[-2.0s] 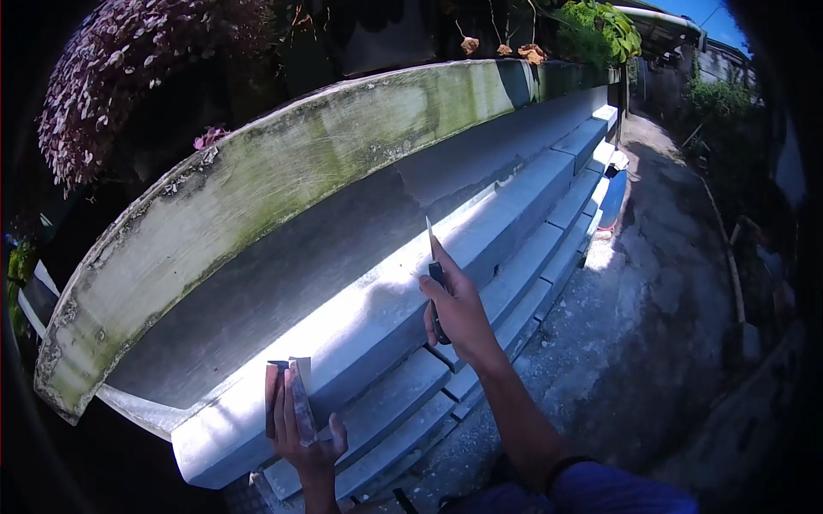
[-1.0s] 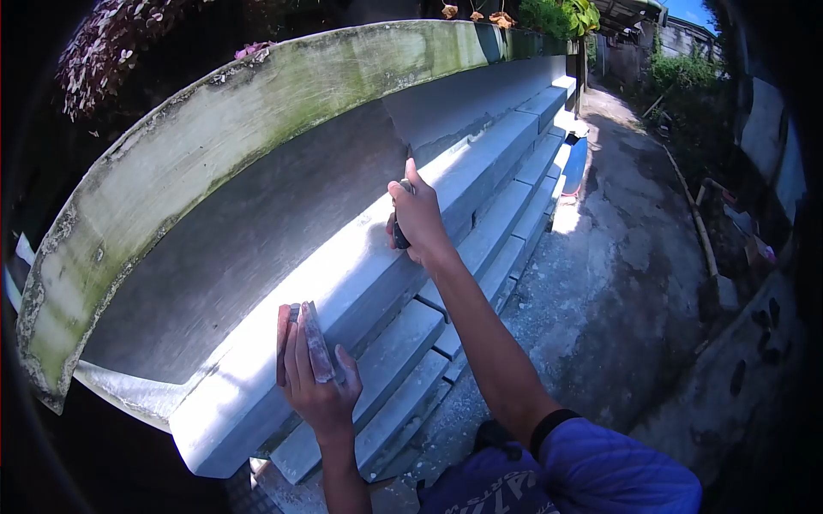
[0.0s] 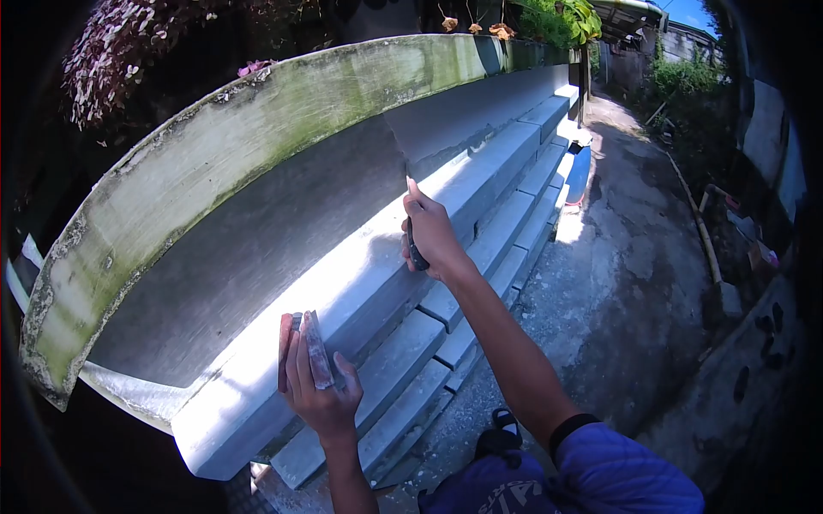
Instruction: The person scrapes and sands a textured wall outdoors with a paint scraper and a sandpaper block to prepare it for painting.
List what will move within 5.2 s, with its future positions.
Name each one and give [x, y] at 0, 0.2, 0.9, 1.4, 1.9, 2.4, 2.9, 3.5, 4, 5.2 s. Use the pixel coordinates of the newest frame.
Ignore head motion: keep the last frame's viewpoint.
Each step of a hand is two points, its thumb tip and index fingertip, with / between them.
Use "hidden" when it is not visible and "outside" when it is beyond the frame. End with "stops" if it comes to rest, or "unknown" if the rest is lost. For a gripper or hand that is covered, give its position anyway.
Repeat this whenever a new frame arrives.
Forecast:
paint scraper with black handle: [413, 216] [414, 210] [419, 211] [412, 218] [415, 222] [419, 218] [432, 210] [417, 215] [420, 212] [506, 181]
folded sandpaper block: [306, 350] [307, 351] [306, 350] [306, 351] [305, 352] [306, 351] [304, 353] [304, 354] [302, 353] [292, 359]
left hand: [332, 360]/[310, 333] [331, 358]/[308, 331] [330, 359]/[307, 332] [331, 361]/[308, 331] [333, 362]/[309, 334] [330, 362]/[307, 333] [330, 364]/[310, 336] [329, 363]/[309, 332] [327, 361]/[309, 330] [300, 369]/[287, 361]
right hand: [406, 195]/[404, 188] [407, 187]/[402, 184] [405, 192]/[409, 180] [407, 187]/[400, 192] [407, 194]/[399, 202] [409, 193]/[402, 196] [425, 187]/[417, 187] [410, 189]/[405, 186] [413, 188]/[404, 198] [515, 193]/[510, 171]

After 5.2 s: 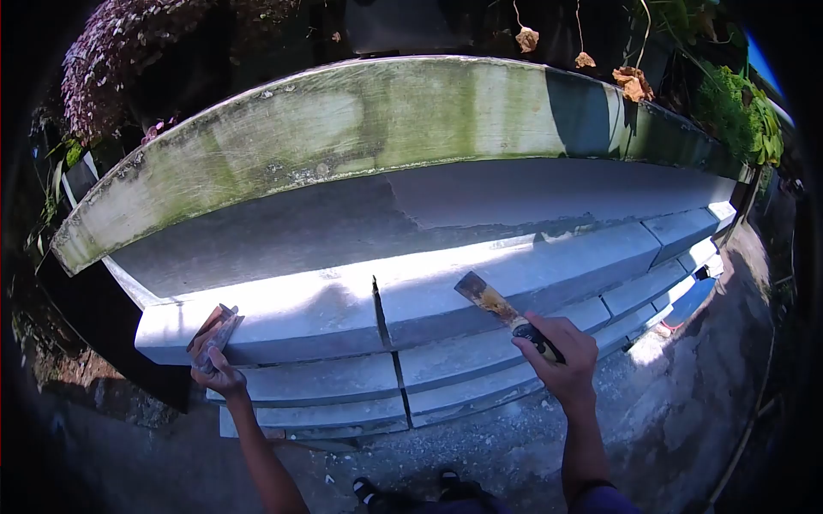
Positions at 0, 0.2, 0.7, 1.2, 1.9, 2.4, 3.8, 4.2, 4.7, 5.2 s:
paint scraper with black handle: [517, 321] [495, 272] [478, 270] [494, 255] [547, 255] [488, 268] [383, 249] [413, 246] [408, 236] [420, 240]
right hand: [517, 342]/[529, 312] [499, 290]/[506, 262] [489, 286]/[495, 257] [497, 272]/[502, 243] [568, 279]/[605, 254] [504, 264]/[580, 178] [372, 212]/[395, 219] [410, 206]/[446, 217] [400, 182]/[440, 190] [410, 198]/[434, 213]

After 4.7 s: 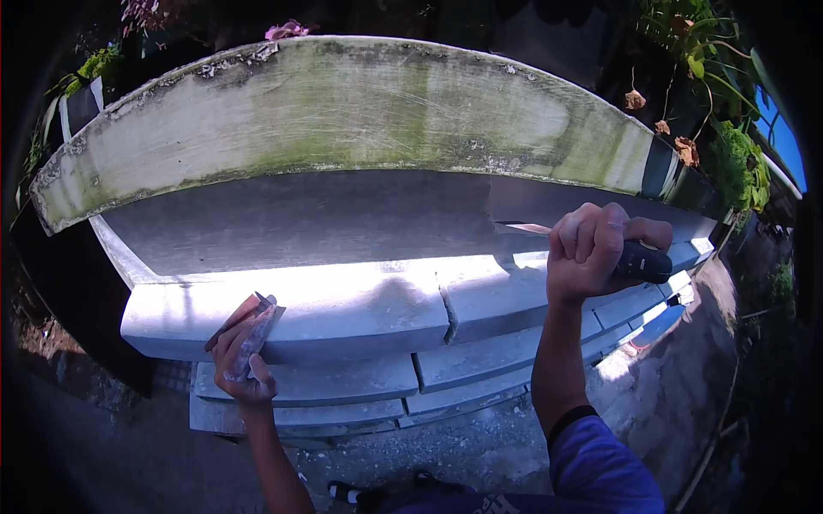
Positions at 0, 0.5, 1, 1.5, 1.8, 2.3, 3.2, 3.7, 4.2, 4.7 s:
paint scraper with black handle: [579, 244] [559, 247] [595, 359] [578, 396] [581, 386] [574, 406] [539, 502] [542, 468] [555, 407] [543, 398]
folded sandpaper block: [249, 332] [248, 330] [247, 329] [267, 330] [508, 314] [457, 316] outside outside [498, 366] [412, 387]
left hand: [253, 350]/[250, 323] [255, 353]/[249, 325] [248, 352]/[245, 327] [279, 335]/[266, 314] [523, 333]/[525, 296] [488, 332]/[472, 294] outside outside [518, 379]/[505, 355] [438, 393]/[417, 373]
right hand: [591, 200]/[607, 213] [558, 209]/[574, 226] [605, 389]/[609, 367] [566, 388]/[573, 389] [570, 381]/[576, 381] [562, 405]/[569, 402] [554, 490]/[552, 493] [561, 462]/[555, 467] [571, 405]/[568, 409] [560, 398]/[558, 404]

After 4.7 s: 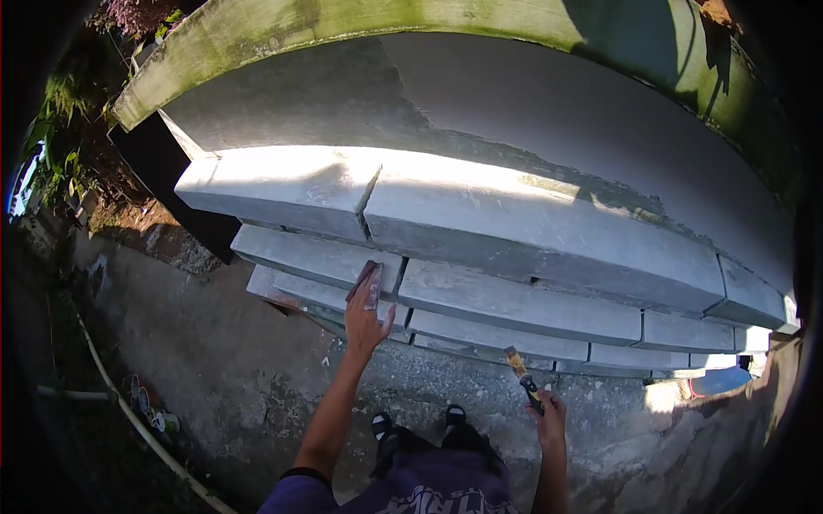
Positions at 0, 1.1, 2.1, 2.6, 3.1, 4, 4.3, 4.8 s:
paint scraper with black handle: [526, 379] [484, 434] [521, 396] [501, 404] [501, 450] [512, 444] [522, 425] [529, 435]
folded sandpaper block: [368, 284] [387, 284] [449, 294] [307, 293] [379, 314] [363, 314] [420, 324] [347, 307]
left hand: [394, 304]/[377, 272] [417, 303]/[390, 268] [479, 320]/[460, 282] [332, 303]/[309, 280] [400, 324]/[382, 303] [385, 326]/[368, 304] [437, 337]/[424, 312] [369, 311]/[349, 294]
right hand: [543, 390]/[539, 396] [495, 451]/[491, 454] [535, 408]/[531, 413] [515, 415]/[512, 419] [511, 465]/[509, 469] [524, 458]/[522, 462] [534, 438]/[532, 442] [540, 445]/[538, 451]

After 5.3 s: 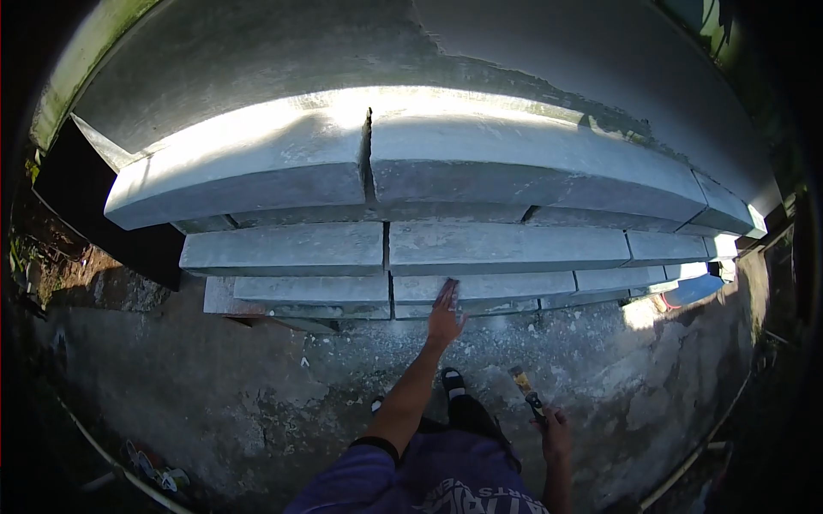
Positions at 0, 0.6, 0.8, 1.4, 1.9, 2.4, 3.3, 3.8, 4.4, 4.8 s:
paint scraper with black handle: [531, 397] [516, 409] [518, 408] [534, 384] [554, 360] [539, 354] [498, 407] [482, 386] [577, 306] [631, 146]
folded sandpaper block: [447, 294] [342, 295] [401, 293] [347, 303] [453, 292] [351, 300] [399, 296] [383, 314] [337, 396] [358, 392]
left hand: [468, 312]/[455, 282] [369, 298]/[341, 282] [425, 308]/[404, 282] [374, 304]/[345, 287] [472, 308]/[459, 281] [376, 300]/[350, 285] [421, 314]/[405, 286] [401, 331]/[391, 301] [366, 400]/[342, 384] [377, 394]/[354, 382]
right hand: [548, 408]/[546, 412] [532, 421]/[530, 424] [535, 419]/[532, 422] [550, 390]/[548, 396] [570, 366]/[566, 372] [555, 361]/[552, 366] [511, 419]/[511, 420] [480, 408]/[481, 396] [584, 327]/[584, 306] [642, 166]/[646, 150]

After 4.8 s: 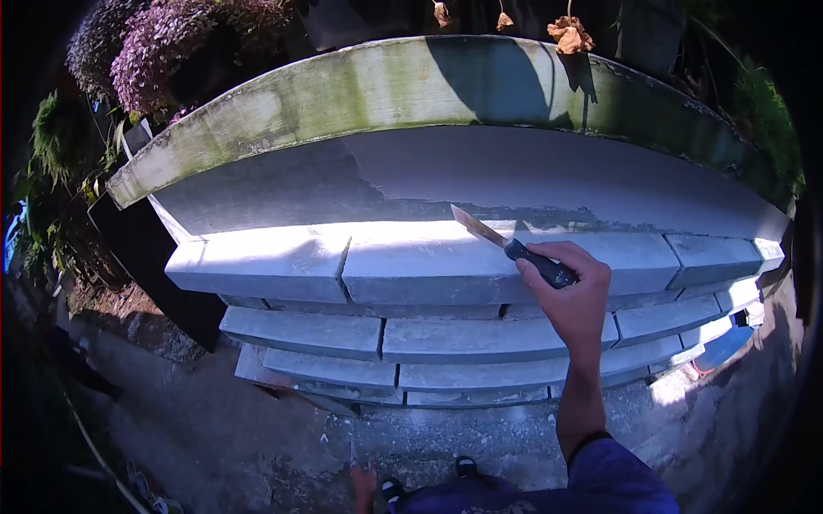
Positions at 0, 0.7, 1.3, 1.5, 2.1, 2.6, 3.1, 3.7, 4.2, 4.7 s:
paint scraper with black handle: [512, 248] [475, 236] [514, 229] [494, 230] [468, 248] [474, 245] [511, 243] [495, 238] [514, 243] [517, 237]
folded sandpaper block: [355, 456] [350, 435] [301, 391] [283, 374] [237, 286] [248, 266] [250, 266] [257, 272] [258, 273] [248, 264]
left hand: [372, 460]/[353, 447] [362, 446]/[352, 441] [308, 408]/[301, 398] [298, 395]/[288, 381] [262, 302]/[237, 275] [265, 287]/[256, 253] [266, 286]/[258, 254] [271, 290]/[263, 264] [271, 289]/[262, 267] [265, 279]/[253, 256]
right hand: [524, 262]/[530, 247] [488, 246]/[496, 231] [528, 237]/[539, 227] [509, 240]/[518, 229] [482, 252]/[498, 246] [486, 250]/[506, 242] [520, 249]/[538, 246] [504, 241]/[522, 239] [521, 248]/[538, 245] [521, 240]/[538, 241]

